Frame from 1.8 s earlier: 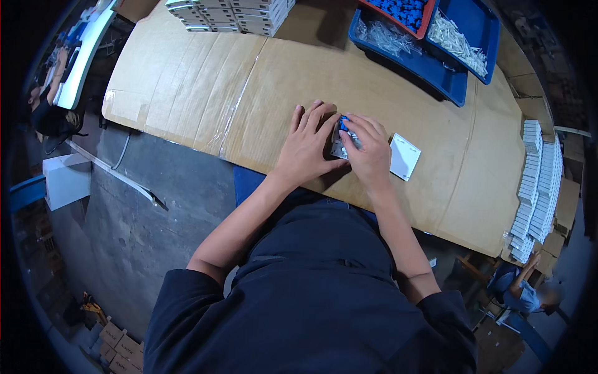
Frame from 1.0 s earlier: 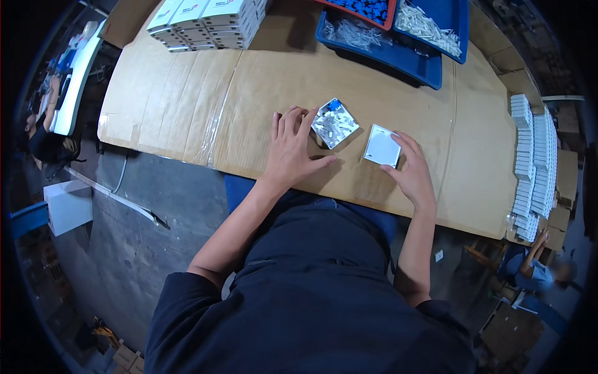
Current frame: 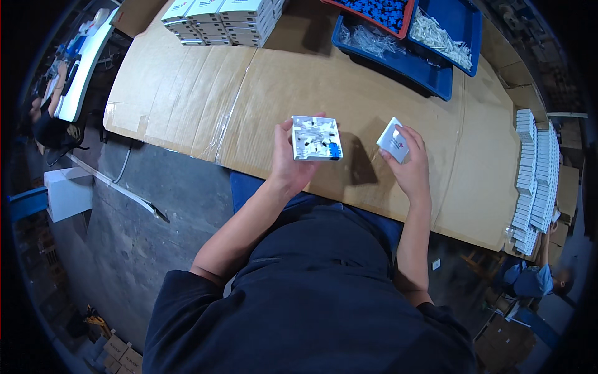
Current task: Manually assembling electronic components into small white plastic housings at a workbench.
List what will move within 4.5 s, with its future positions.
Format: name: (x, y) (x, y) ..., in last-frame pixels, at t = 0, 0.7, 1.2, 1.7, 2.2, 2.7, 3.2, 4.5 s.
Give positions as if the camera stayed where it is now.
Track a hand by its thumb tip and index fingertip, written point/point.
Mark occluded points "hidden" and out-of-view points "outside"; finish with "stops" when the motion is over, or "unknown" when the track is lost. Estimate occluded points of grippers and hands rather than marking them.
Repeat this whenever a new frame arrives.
white plastic housing base with components: (316, 138) (338, 152) (336, 151) (336, 153) (334, 153) (339, 152) (339, 153) (335, 156)
white square housing lid: (393, 140) (364, 128) (344, 129) (339, 136) (337, 137) (340, 137) (341, 138) (337, 142)
left hand: (289, 120)/(324, 115) (315, 127)/(352, 139) (314, 125)/(350, 134) (312, 126)/(349, 134) (316, 129)/(346, 133) (324, 127)/(356, 133) (323, 128)/(353, 133) (318, 127)/(343, 131)
right hand: (384, 152)/(399, 126) (381, 120)/(357, 105) (356, 134)/(338, 121) (346, 139)/(333, 128) (342, 139)/(330, 129) (346, 138)/(333, 127) (346, 134)/(333, 130) (343, 145)/(333, 129)

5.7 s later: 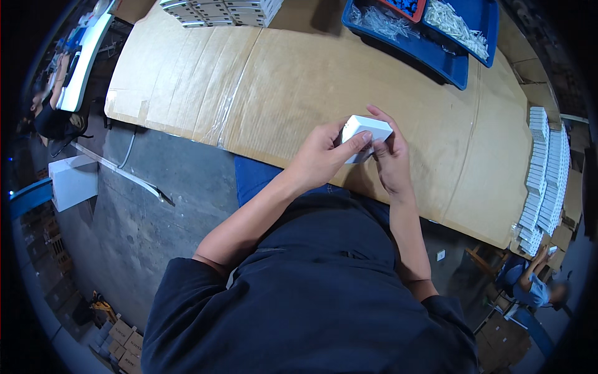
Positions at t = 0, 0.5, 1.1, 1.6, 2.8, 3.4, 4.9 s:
white plastic housing base with components: (365, 135) (371, 138) (365, 141) (364, 121) (368, 129) (368, 135) (364, 134)
left hand: (367, 136)/(370, 130) (374, 148)/(381, 128) (377, 156)/(382, 137) (355, 126)/(348, 91) (362, 147)/(363, 121) (364, 153)/(365, 128) (362, 152)/(361, 131)
right hand: (368, 139)/(374, 109) (391, 142)/(381, 121) (372, 157)/(376, 135) (379, 145)/(388, 120) (376, 148)/(384, 125) (372, 155)/(381, 131) (370, 151)/(377, 125)

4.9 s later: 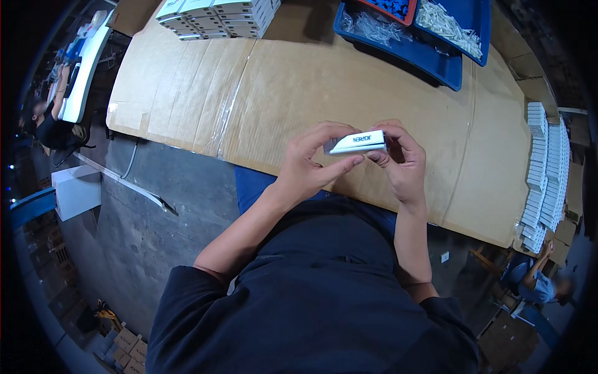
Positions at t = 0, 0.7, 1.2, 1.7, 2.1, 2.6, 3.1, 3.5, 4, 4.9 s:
white plastic housing base with components: (357, 141) (360, 133) (360, 129) (361, 141) (371, 157) (366, 163) (370, 149) (367, 151) (343, 152) (460, 186)
white square housing lid: (358, 150) (359, 143) (361, 138) (361, 151) (370, 165) (366, 171) (368, 156) (360, 154) (340, 159) (458, 191)
left hand: (356, 159)/(355, 138) (350, 152)/(345, 129) (356, 148)/(350, 126) (353, 159)/(354, 139) (363, 168)/(365, 147) (356, 175)/(356, 158) (339, 178)/(318, 113) (342, 181)/(336, 111) (327, 147)/(328, 131) (359, 189)/(364, 173)
right hand: (363, 157)/(370, 132) (370, 150)/(378, 124) (371, 146)/(378, 128) (364, 162)/(368, 141) (369, 169)/(378, 151) (374, 175)/(375, 158) (380, 168)/(394, 146) (390, 140)/(368, 122) (362, 173)/(377, 152) (442, 193)/(474, 188)

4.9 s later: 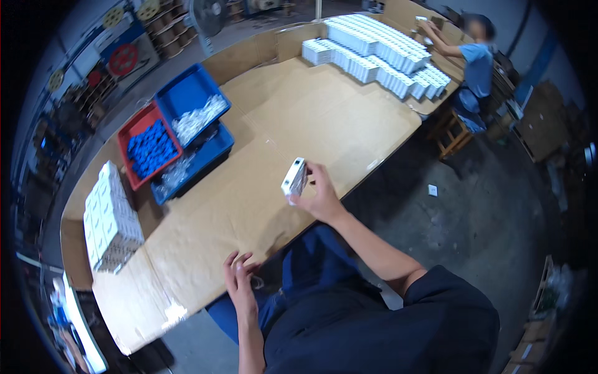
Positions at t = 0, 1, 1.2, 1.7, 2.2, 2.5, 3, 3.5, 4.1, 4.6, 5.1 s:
white plastic housing base with components: (295, 178) (381, 52) (380, 51) (379, 53) hidden hidden hidden hidden hidden hidden hidden
white square housing lid: (300, 180) (382, 54) (381, 52) (380, 55) hidden hidden hidden hidden hidden hidden hidden
left hand: (238, 263)/(238, 251) (283, 226)/(277, 220) (280, 229)/(277, 222) (282, 226)/(278, 218) (286, 220)/(281, 215) (290, 212)/(285, 207) (291, 249)/(301, 253) (213, 280)/(218, 276) (168, 296)/(163, 296) stops
right hand: (293, 197)/(306, 163) (373, 55)/(388, 51) (372, 53)/(386, 48) (370, 57)/(381, 52) (363, 78)/(365, 69) (335, 149)/(331, 142) (308, 205)/(304, 200) (237, 232)/(235, 228) (116, 181)/(119, 175) (112, 164)/(126, 158) (107, 155)/(113, 153)

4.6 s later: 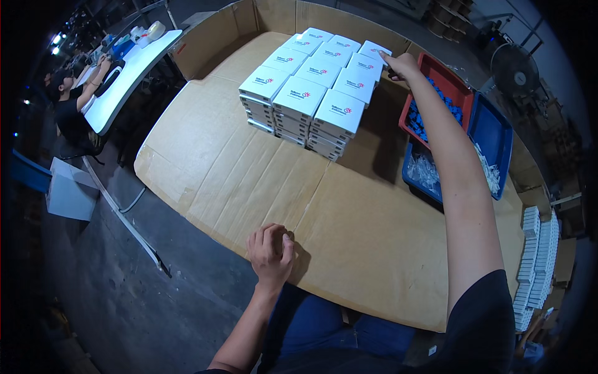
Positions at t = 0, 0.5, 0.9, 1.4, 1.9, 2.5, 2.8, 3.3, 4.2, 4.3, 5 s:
white plastic housing with logo lid: (375, 52) (381, 46) (437, 62) (435, 248) (416, 271) (406, 268) (413, 272) (412, 270) (407, 269) (406, 270) (409, 277)
left hand: (285, 236)/(280, 230) (285, 236)/(280, 230) (282, 234)/(278, 229) (351, 243)/(360, 235) (410, 263)/(413, 266) (401, 262)/(407, 269) (409, 268)/(411, 276) (407, 269)/(408, 271) (407, 271)/(401, 247) (406, 271)/(401, 247) (406, 268)/(405, 272)
right hand: (374, 52)/(388, 68) (388, 43)/(391, 50) (451, 85)/(457, 71) (448, 246)/(443, 230) (412, 285)/(428, 262) (396, 285)/(417, 257) (410, 291)/(419, 261) (421, 286)/(416, 258) (395, 287)/(413, 257) (395, 289)/(412, 258) (400, 296)/(417, 263)

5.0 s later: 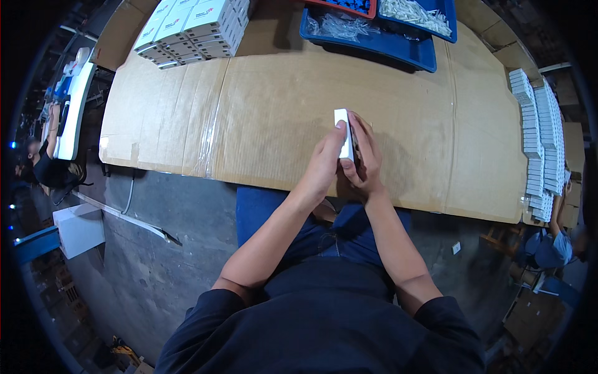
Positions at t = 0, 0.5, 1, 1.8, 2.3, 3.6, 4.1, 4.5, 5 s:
white plastic housing with logo lid: (345, 135) (343, 133) (336, 133) (330, 127) (330, 128) (323, 148) (328, 150) (329, 154) (329, 138)
left hand: (339, 125)/(352, 136) (339, 124)/(351, 137) (332, 123)/(341, 121) (334, 133)/(318, 104) (331, 134)/(318, 105) (318, 171)/(316, 120) (320, 170)/(320, 124) (322, 174)/(323, 128) (334, 167)/(313, 110)
right hand: (339, 159)/(352, 117) (346, 154)/(348, 119) (357, 151)/(345, 115) (341, 146)/(337, 128) (342, 147)/(337, 136) (331, 159)/(327, 138) (338, 158)/(323, 151) (340, 164)/(330, 143) (344, 157)/(334, 138)

